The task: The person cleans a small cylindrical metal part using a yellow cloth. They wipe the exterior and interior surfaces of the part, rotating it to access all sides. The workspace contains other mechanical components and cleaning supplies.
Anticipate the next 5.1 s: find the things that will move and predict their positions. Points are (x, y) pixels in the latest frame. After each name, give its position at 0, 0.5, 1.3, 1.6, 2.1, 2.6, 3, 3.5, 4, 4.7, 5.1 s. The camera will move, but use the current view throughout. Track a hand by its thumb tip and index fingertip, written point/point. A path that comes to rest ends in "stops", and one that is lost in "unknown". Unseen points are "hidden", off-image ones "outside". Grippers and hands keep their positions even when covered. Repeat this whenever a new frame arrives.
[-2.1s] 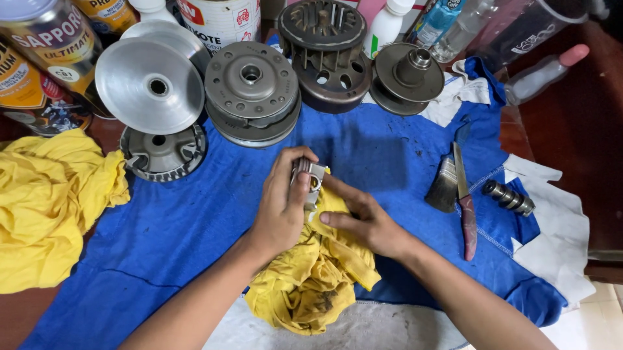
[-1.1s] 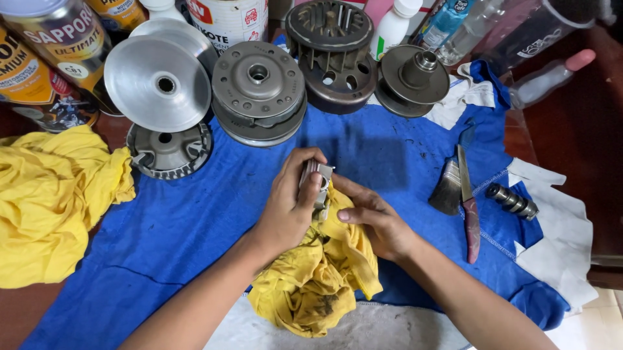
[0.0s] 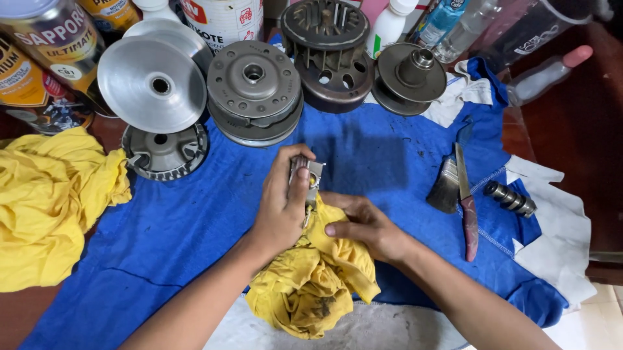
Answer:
left hand: (302, 171)/(315, 159) (306, 172)/(318, 161) (300, 169)/(317, 162) (294, 166)/(317, 162) (296, 163)/(318, 161) (294, 166)/(315, 161) (293, 168)/(312, 163) (289, 166)/(307, 160) (297, 170)/(317, 166) stops
right hand: (331, 234)/(309, 201) (327, 233)/(307, 202) (327, 234)/(309, 207) (325, 233)/(304, 202) (319, 237)/(300, 201) (322, 234)/(303, 200) (324, 225)/(303, 200) (327, 225)/(303, 198) (325, 219)/(312, 184) (323, 219)/(313, 187) (328, 238)/(308, 201)

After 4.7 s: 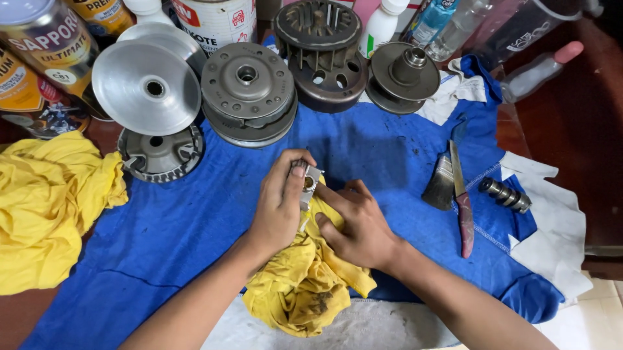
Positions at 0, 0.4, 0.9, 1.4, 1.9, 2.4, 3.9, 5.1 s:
small metal piston with pin: (307, 184) (303, 182) (307, 181) (316, 190) (316, 190) (322, 192) (312, 178) (312, 164)
grease-stained yellow cloth: (306, 273) (311, 275) (316, 275) (313, 274) (318, 273) (319, 277) (307, 271) (304, 264)
left hand: (296, 168)/(316, 166) (294, 170)/(311, 161) (302, 169)/(315, 162) (313, 176)/(326, 168) (320, 184)/(325, 161) (332, 195)/(333, 163) (303, 171)/(316, 151) (311, 172)/(303, 133)
right hand: (320, 218)/(310, 187) (326, 236)/(306, 200) (331, 233)/(310, 197) (332, 222)/(315, 188) (339, 224)/(323, 170) (334, 209)/(325, 173) (308, 202)/(328, 196) (323, 188)/(332, 155)

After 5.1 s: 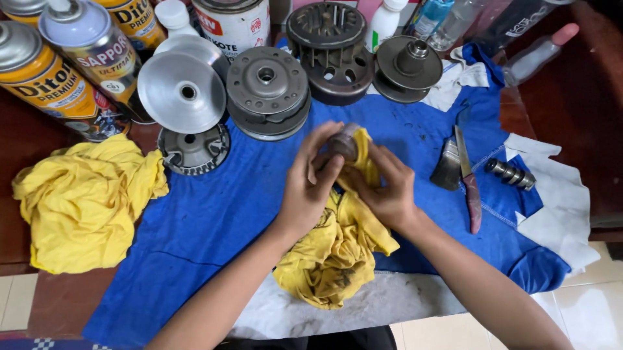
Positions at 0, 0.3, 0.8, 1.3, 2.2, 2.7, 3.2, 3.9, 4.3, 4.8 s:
small metal piston with pin: (341, 148) (339, 145) (329, 148) (331, 152) (340, 159) (349, 168) (334, 161) (338, 159) (339, 161) (331, 160)
left hand: (340, 154)/(332, 120) (325, 144)/(332, 139) (349, 161)/(330, 127) (348, 162)/(336, 131) (350, 174)/(346, 134) (351, 183)/(369, 160) (348, 166)/(333, 159) (351, 190)/(340, 126) (338, 162)/(345, 138) (330, 154)/(335, 136)
right hand: (348, 171)/(357, 140) (351, 167)/(359, 149) (347, 169)/(349, 149) (347, 172)/(348, 148) (363, 162)/(353, 143) (370, 183)/(366, 179) (356, 173)/(359, 163) (365, 178)/(354, 176) (362, 182)/(353, 193) (356, 181)/(351, 176)

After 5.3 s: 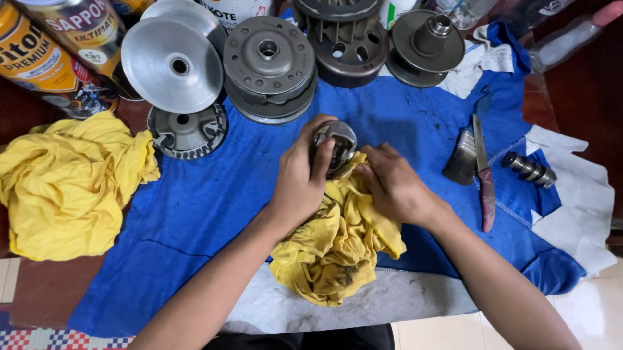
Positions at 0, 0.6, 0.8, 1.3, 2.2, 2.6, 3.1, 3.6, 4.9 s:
small metal piston with pin: (335, 145) (337, 148) (343, 153) (346, 153) (340, 147) (341, 144) (334, 145) (340, 148) (310, 134)
left hand: (334, 141)/(338, 121) (336, 144)/(339, 120) (343, 155)/(345, 125) (348, 156)/(353, 125) (339, 145)/(345, 122) (341, 141)/(341, 118) (330, 140)/(337, 116) (336, 144)/(344, 121) (312, 126)/(313, 110)
right hand: (360, 168)/(360, 167) (368, 167)/(353, 190) (376, 177)/(364, 190) (363, 186)/(360, 196) (358, 171)/(366, 187) (354, 167)/(366, 165) (353, 165)/(362, 164) (364, 173)/(360, 184) (350, 137)/(352, 124)

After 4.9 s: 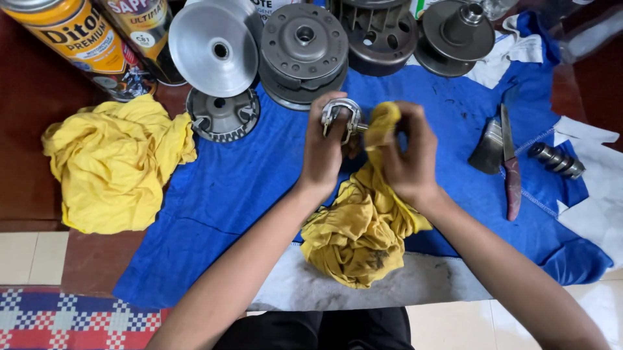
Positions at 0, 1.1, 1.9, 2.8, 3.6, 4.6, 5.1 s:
small metal piston with pin: (341, 119) (377, 125) (357, 126) (376, 118) (370, 117) (370, 128) (381, 125)
left hand: (344, 111)/(344, 95) (373, 122)/(385, 96) (348, 107)/(357, 104) (365, 113)/(376, 82) (360, 122)/(372, 96) (394, 144)/(381, 106) (393, 151)/(388, 97)
right hand: (383, 122)/(385, 109) (406, 145)/(397, 157) (378, 157)/(378, 147) (398, 152)/(382, 153) (395, 146)/(379, 154) (431, 124)/(413, 115) (404, 129)/(398, 143)

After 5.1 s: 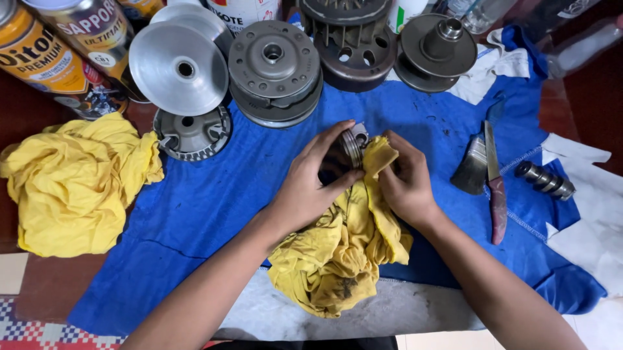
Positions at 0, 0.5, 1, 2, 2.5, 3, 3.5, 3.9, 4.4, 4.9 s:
small metal piston with pin: (349, 149) (339, 149) (347, 140) (353, 143) (352, 141) (321, 139) (343, 152) (343, 157) (332, 146) (326, 151)
grease-stained yellow cloth: (339, 241) (338, 244) (340, 240) (340, 241) (342, 239) (345, 228) (342, 239) (338, 241) (327, 251) (328, 247)
left hand: (362, 175)/(354, 120) (345, 146)/(349, 128) (358, 166)/(349, 111) (365, 166)/(351, 117) (362, 163)/(352, 120) (300, 118)/(319, 116) (351, 151)/(350, 132) (271, 108)/(345, 105) (293, 122)/(330, 125) (281, 117)/(332, 123)
right hand: (374, 152)/(370, 165) (351, 170)/(362, 166) (376, 147)/(366, 159) (361, 167)/(371, 166) (366, 158)/(366, 164) (410, 125)/(403, 117) (357, 169)/(366, 150) (372, 173)/(374, 158) (323, 208)/(305, 194) (362, 188)/(354, 165)

